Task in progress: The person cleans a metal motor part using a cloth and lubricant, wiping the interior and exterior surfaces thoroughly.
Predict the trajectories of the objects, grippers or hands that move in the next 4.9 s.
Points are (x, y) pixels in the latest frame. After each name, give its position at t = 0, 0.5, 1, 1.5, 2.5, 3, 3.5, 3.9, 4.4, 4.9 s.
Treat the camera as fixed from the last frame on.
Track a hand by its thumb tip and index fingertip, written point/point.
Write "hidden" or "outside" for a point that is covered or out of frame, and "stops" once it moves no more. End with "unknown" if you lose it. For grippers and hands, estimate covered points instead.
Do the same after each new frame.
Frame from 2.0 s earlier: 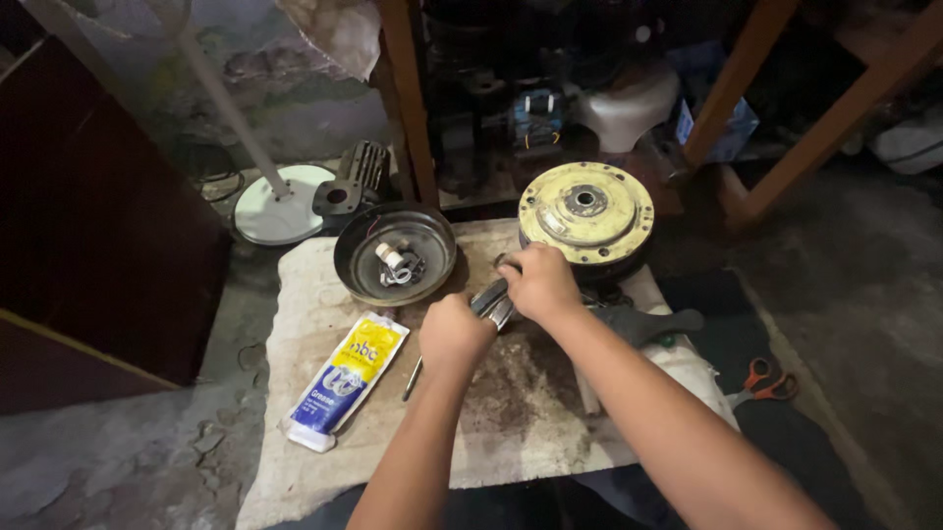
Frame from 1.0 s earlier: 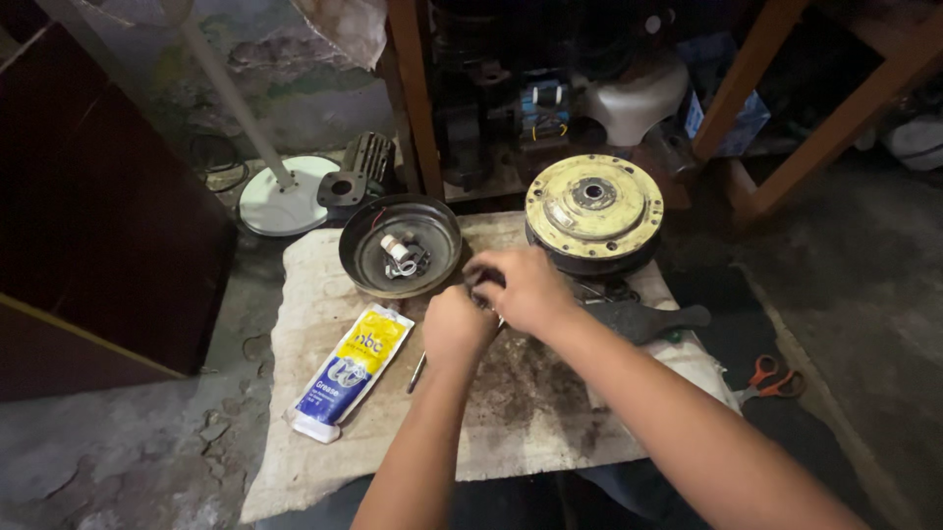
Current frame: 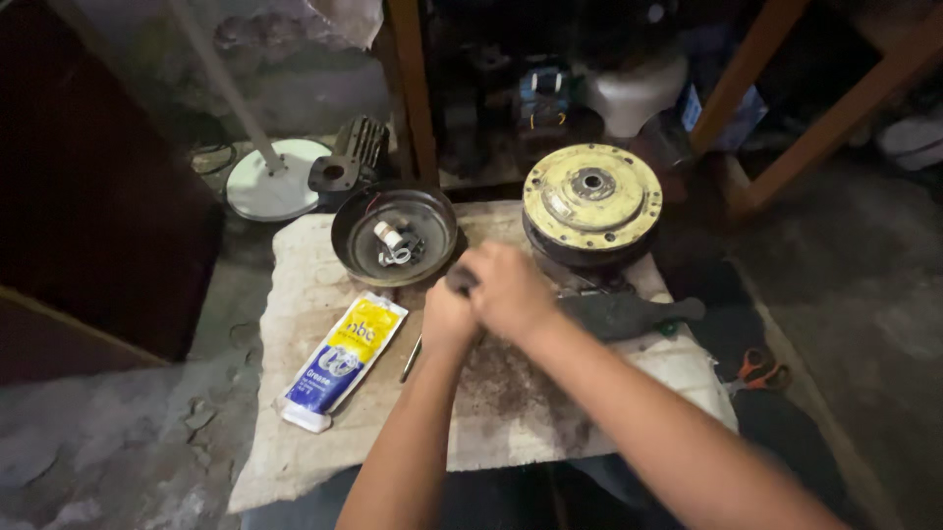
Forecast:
silver metal rotor ring: (483, 299) (485, 297) (494, 296) (479, 298) (463, 297) (462, 306) (471, 293) (494, 287) (486, 288) (481, 290)
small dark piece of abrasive cloth: (461, 278) (492, 238) (504, 246) (486, 268) (469, 248) (461, 261) (478, 253) (510, 231) (504, 233) (497, 232)
left hand: (486, 284)/(472, 287) (492, 302)/(481, 304) (504, 305)/(491, 306) (499, 285)/(482, 299) (477, 281)/(466, 291) (469, 268)/(461, 278) (485, 278)/(470, 291) (497, 303)/(485, 301) (490, 298)/(475, 299) (488, 294)/(472, 297)
right hand: (479, 287)/(466, 271) (492, 245)/(489, 233) (502, 249)/(503, 236) (479, 269)/(487, 261) (461, 247)/(472, 238) (452, 264)/(461, 253) (475, 259)/(482, 244) (501, 232)/(512, 226) (494, 235)/(507, 230) (486, 231)/(496, 224)

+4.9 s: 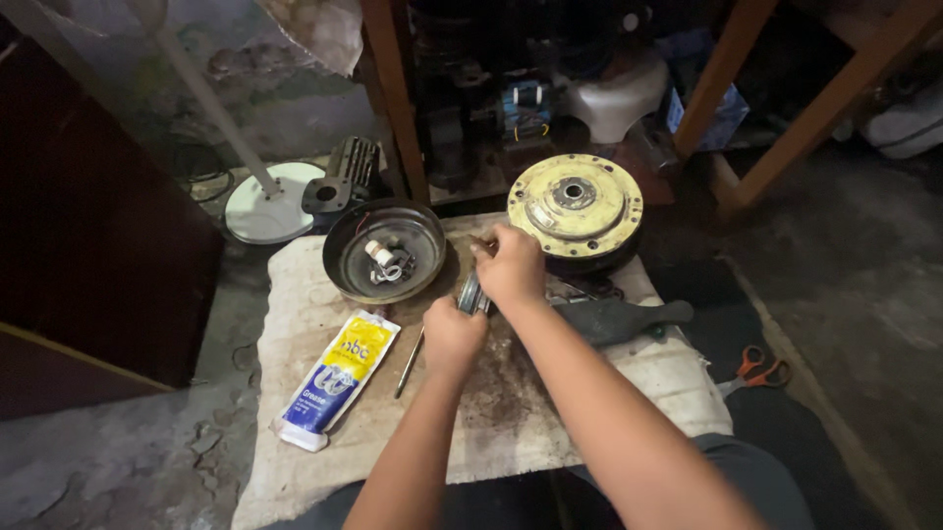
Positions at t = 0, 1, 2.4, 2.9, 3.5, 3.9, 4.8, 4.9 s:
silver metal rotor ring: (471, 302) (464, 307) (456, 325) (455, 326) (447, 324) (456, 329) (452, 339) (451, 336)
small dark piece of abrasive cloth: (483, 244) (469, 257) (447, 289) (439, 303) (464, 274) (475, 280) (468, 291) (468, 288)
left hand: (478, 306)/(464, 309) (467, 303)/(458, 295) (458, 315)/(454, 311) (463, 313)/(460, 305) (429, 344)/(416, 311) (470, 324)/(453, 303) (477, 324)/(467, 309) (473, 321)/(470, 300)
right hand: (472, 245)/(482, 237) (459, 255)/(470, 245) (458, 295)/(453, 282) (449, 305)/(446, 293) (454, 275)/(467, 268) (468, 282)/(475, 271) (457, 291)/(468, 285) (458, 287)/(472, 283)

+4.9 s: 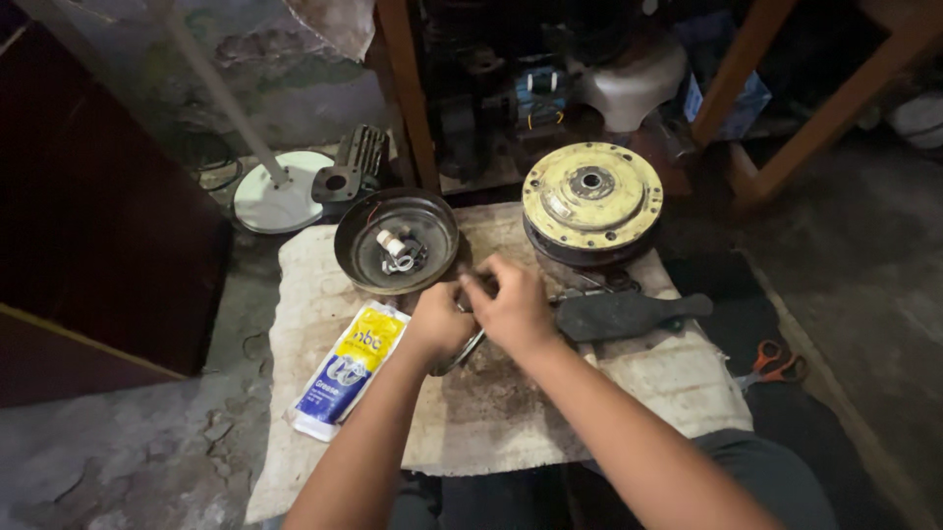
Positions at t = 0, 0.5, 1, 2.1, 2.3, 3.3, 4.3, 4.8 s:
silver metal rotor ring: (458, 330) (471, 329) (483, 313) (465, 324) stops
small dark piece of abrasive cloth: (476, 281) (500, 277) (515, 270) (476, 275) (483, 273) (504, 273) (515, 275) (475, 297)
right hand: (466, 280)/(480, 276) (484, 270)/(499, 269) (499, 265)/(518, 266) (464, 274)/(475, 268) (473, 268)/(489, 266) (501, 283)/(518, 255) (525, 277)/(512, 262) (471, 307)/(473, 294)

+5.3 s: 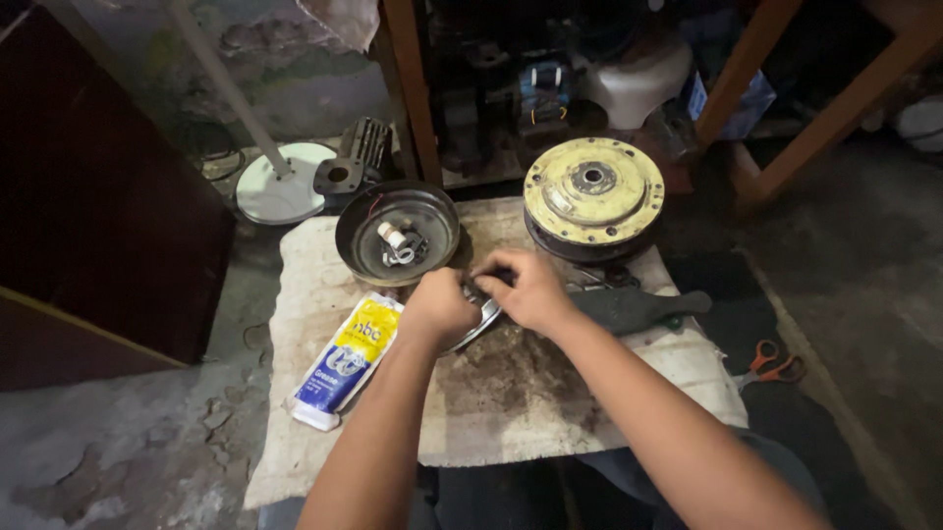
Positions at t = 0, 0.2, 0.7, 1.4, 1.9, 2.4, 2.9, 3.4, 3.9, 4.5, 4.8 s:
silver metal rotor ring: (471, 312) (477, 310) (474, 312) (487, 316) (494, 317) (488, 313) (477, 311) (474, 309) (486, 309) (496, 302) (499, 295)
small dark piece of abrasive cloth: (494, 277) (497, 269) (473, 284) (481, 301) (491, 306) (491, 291) (469, 290) (479, 283) (488, 276) (500, 270) (507, 266)
left hand: (472, 308)/(472, 290) (473, 308)/(477, 286) (470, 305)/(471, 282) (477, 320)/(479, 302) (482, 328)/(483, 312) (479, 312)/(498, 278) (466, 308)/(474, 290) (476, 303)/(472, 292) (472, 304)/(484, 277) (489, 318)/(478, 307) (489, 305)/(491, 285)
right hand: (480, 283)/(482, 274) (485, 270)/(489, 264) (482, 262)/(482, 258) (491, 277)/(494, 288) (504, 285)/(502, 291) (507, 274)/(485, 281) (484, 275)/(471, 263) (482, 276)/(474, 256) (497, 257)/(493, 280) (490, 240)/(487, 232) (508, 253)/(501, 257)

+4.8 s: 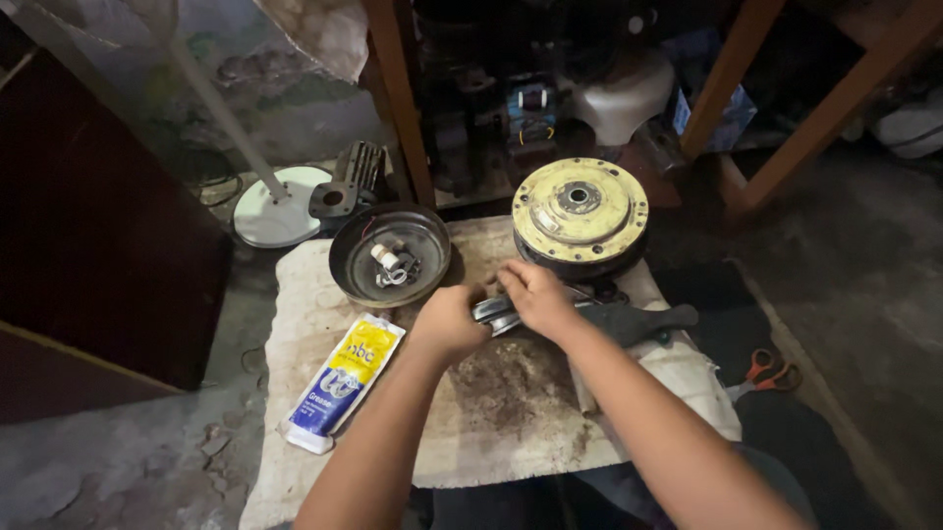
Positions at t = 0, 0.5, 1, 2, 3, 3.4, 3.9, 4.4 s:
small dark piece of abrasive cloth: (501, 287) (526, 278) (497, 293) (519, 283) (483, 294) (491, 301) (512, 263) (515, 276)
left hand: (484, 327)/(486, 306) (491, 317)/(483, 305) (484, 312)/(481, 304) (493, 313)/(491, 299) (492, 301)/(482, 296) (495, 311)/(482, 304) (484, 305)/(481, 297) (489, 313)/(484, 300)
right hand: (501, 274)/(495, 278) (515, 271)/(519, 267) (490, 298)/(494, 292) (506, 278)/(512, 270) (481, 299)/(484, 292) (490, 299)/(488, 290) (507, 275)/(507, 256) (497, 273)/(504, 267)

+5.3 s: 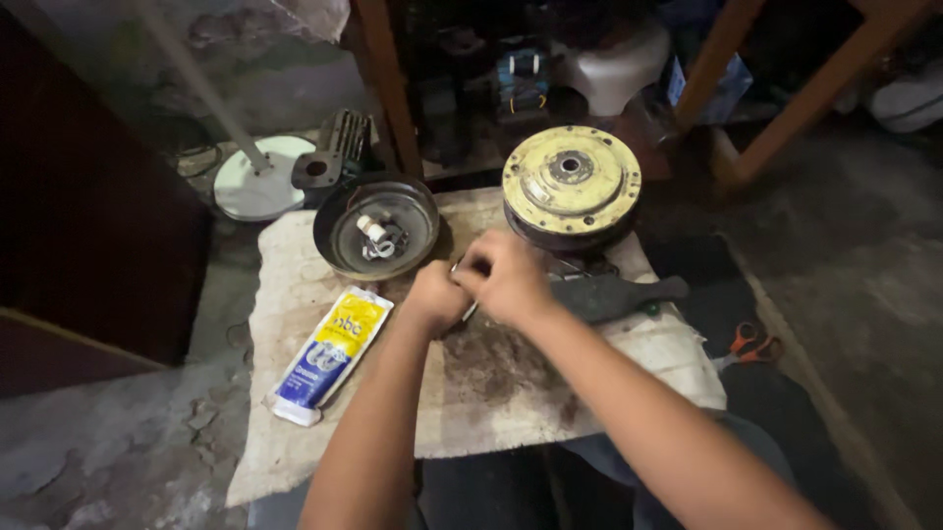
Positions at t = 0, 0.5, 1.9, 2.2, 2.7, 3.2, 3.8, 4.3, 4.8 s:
silver metal rotor ring: (463, 293) (494, 272) (466, 270) (458, 285) (451, 270) (463, 267) (456, 273) (470, 268) (464, 273)
small dark piece of abrasive cloth: (476, 266) (495, 239) (484, 234) (455, 240) (453, 232) (471, 228) (464, 235) (479, 224) (474, 227)
left hand: (476, 276)/(461, 286) (510, 272)/(505, 266) (478, 284)/(471, 284) (466, 270)/(463, 268) (471, 265)/(473, 270) (493, 279)/(487, 279) (481, 284)/(479, 277) (491, 287)/(491, 274) (489, 292)/(483, 286)
right hand: (459, 276)/(473, 268) (490, 237)/(501, 234) (466, 238)/(475, 230) (444, 259)/(449, 245) (443, 237)/(451, 231) (456, 230)/(464, 220) (447, 234)/(462, 228) (462, 227)/(473, 219) (457, 230)/(470, 221)

